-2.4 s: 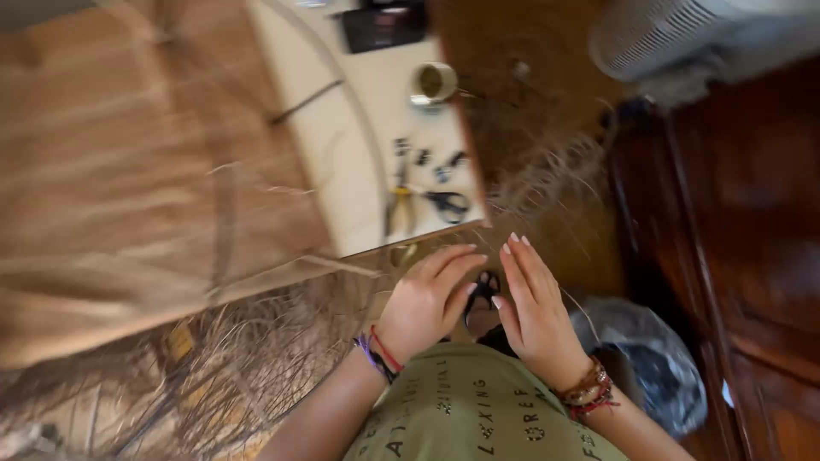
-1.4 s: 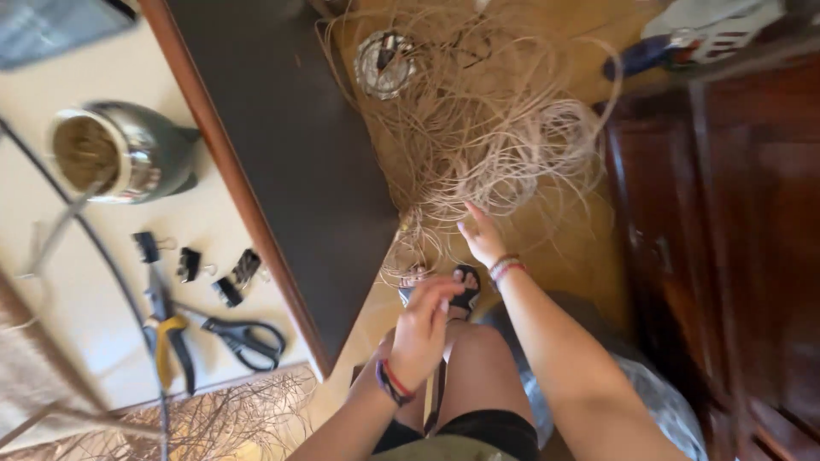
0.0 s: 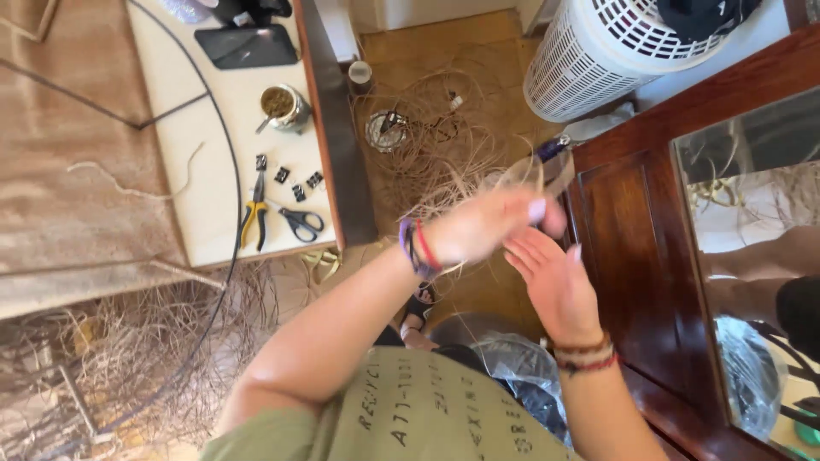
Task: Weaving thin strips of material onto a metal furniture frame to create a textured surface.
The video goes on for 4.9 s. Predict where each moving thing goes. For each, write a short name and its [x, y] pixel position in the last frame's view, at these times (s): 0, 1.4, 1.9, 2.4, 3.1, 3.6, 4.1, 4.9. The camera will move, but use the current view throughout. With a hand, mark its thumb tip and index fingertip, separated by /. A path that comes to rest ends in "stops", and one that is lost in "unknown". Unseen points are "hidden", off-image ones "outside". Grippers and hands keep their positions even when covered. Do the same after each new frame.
long tan paper cord strand: [519, 179] [505, 113] [478, 28] [501, 16] [537, 73] outside [519, 17] [488, 45]
left hand: [540, 198]/[563, 207] [494, 242]/[501, 238] [531, 18]/[561, 47] [565, 37]/[566, 42] [552, 71]/[504, 60] [516, 2]/[548, 17] [531, 136]/[529, 157] [554, 41]/[562, 48]
right hand: [580, 245]/[521, 233] [589, 100]/[564, 103] [509, 181]/[492, 179] [545, 68]/[525, 89] [579, 95]/[565, 115] [554, 138]/[529, 138] outside [542, 88]/[529, 100]

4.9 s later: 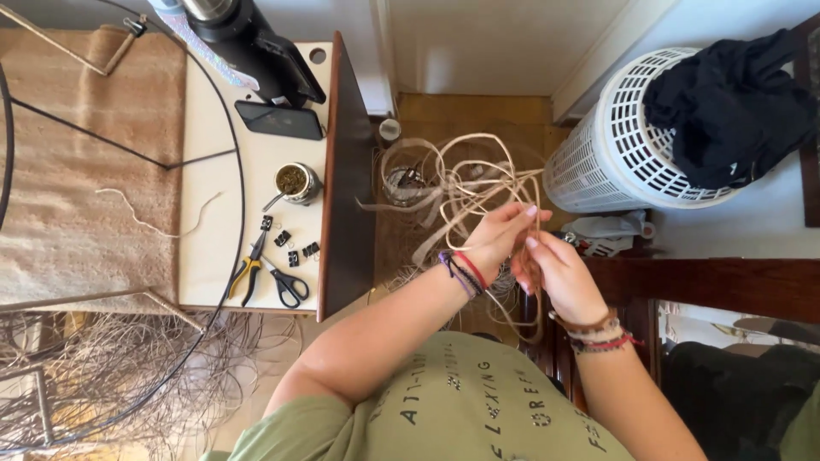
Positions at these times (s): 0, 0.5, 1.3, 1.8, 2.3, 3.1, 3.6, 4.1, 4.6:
long tan paper cord strand: [484, 192] [462, 167] [534, 218] [458, 247] [455, 262] [398, 301] [278, 384] [161, 422] outside
left hand: [542, 209]/[550, 213] [489, 166]/[501, 164] [502, 163]/[517, 171] [418, 175]/[438, 195] [387, 209]/[411, 223] [312, 282]/[349, 246] [183, 355]/[217, 360] outside/[138, 423] outside
right hand: [527, 240]/[513, 247] [532, 272]/[521, 287] [553, 267]/[528, 267] [505, 300]/[509, 326] [489, 284]/[483, 304] [442, 327]/[419, 338] [353, 381]/[344, 401] [213, 413]/[206, 429] outside

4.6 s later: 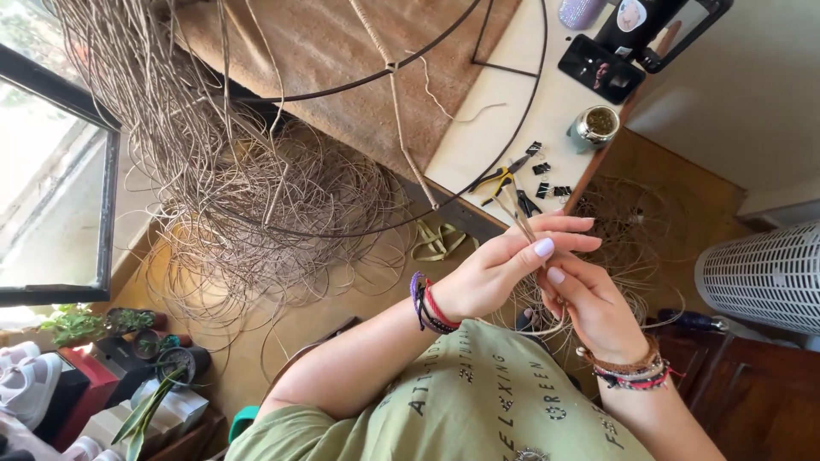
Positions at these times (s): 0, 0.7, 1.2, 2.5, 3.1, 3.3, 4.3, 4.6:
long tan paper cord strand: [528, 233] [513, 269] [509, 253] [512, 272] [509, 266] [468, 249] [379, 271] [469, 254]
left hand: [553, 243]/[595, 242] [487, 272]/[465, 322] [394, 268]/[418, 249] [391, 311]/[414, 270] [438, 284]/[435, 283] [330, 244]/[321, 239] [511, 337]/[504, 240] [363, 257]/[379, 246]
right hand: [548, 270]/[543, 300] [546, 282]/[537, 280] [596, 275]/[582, 270] [585, 289]/[573, 287] [573, 279]/[559, 278] [619, 277]/[606, 278] [498, 282]/[500, 282] [554, 270]/[543, 272]

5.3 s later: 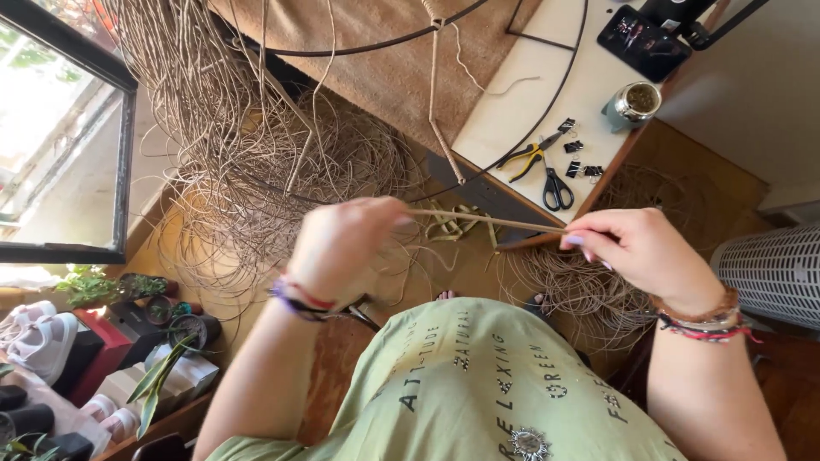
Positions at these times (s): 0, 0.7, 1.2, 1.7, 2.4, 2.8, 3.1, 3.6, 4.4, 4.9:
long tan paper cord strand: [493, 220] [483, 200] [449, 112] outside outside outside outside outside outside outside
left hand: [378, 236]/[408, 216] [471, 206]/[463, 216] [428, 104]/[433, 126] outside outside outside outside outside outside outside
right hand: [574, 237]/[563, 242] [511, 193]/[490, 193] [466, 119]/[471, 123] outside outside outside outside outside outside outside

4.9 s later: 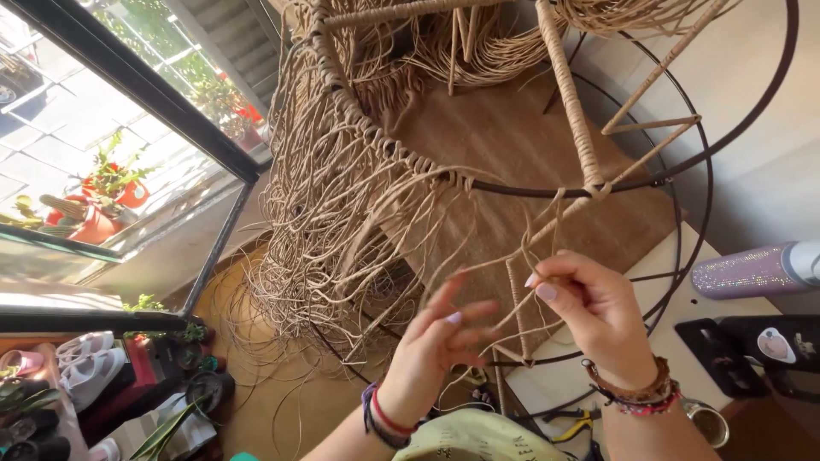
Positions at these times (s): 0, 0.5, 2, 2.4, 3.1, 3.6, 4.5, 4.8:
long tan paper cord strand: [528, 256] [525, 261] [520, 264] [522, 262] [515, 257] [498, 265] [491, 272] [487, 303]
left hand: [455, 317]/[463, 273] [495, 279]/[485, 288] [512, 275]/[495, 282] [526, 276]/[516, 277] [500, 299]/[479, 312] [468, 294]/[453, 310] [484, 304]/[478, 304] [438, 332]/[427, 346]
right hand: [539, 288]/[534, 275] [559, 283]/[532, 292] [542, 289]/[515, 289] [541, 286]/[550, 309] [541, 243]/[529, 255] [527, 250]/[513, 263] [507, 254]/[497, 270] [522, 247]/[503, 250]

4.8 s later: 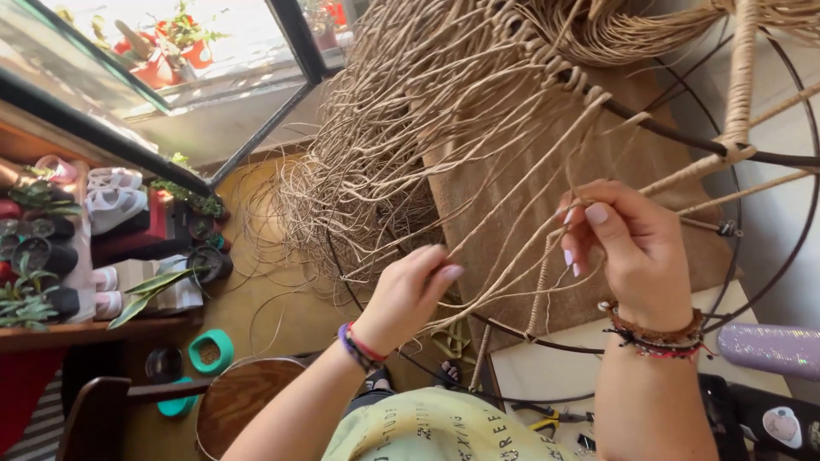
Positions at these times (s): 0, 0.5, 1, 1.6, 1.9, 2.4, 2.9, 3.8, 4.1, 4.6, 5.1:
long tan paper cord strand: [525, 256] [497, 249] [589, 202] [588, 203] [575, 228] [579, 220] [556, 224] [549, 225] [547, 224] [549, 215] [550, 209]
left hand: [459, 271]/[441, 281] [348, 227]/[355, 243] [587, 208]/[584, 205] [589, 218]/[582, 220] [513, 264]/[503, 270] [555, 231]/[557, 232] [488, 261]/[496, 263] [504, 295]/[515, 274] [465, 335]/[470, 339] [585, 262]/[591, 261] [523, 283]/[512, 287]
right hand: [593, 205]/[569, 204] [593, 218]/[570, 224] [607, 229]/[584, 239] [600, 237]/[579, 246] [612, 233]/[589, 256] [603, 233]/[577, 252] [589, 229]/[565, 247] [598, 225]/[576, 248] [599, 221]/[572, 243] [593, 223]/[569, 241] [608, 214]/[573, 225]

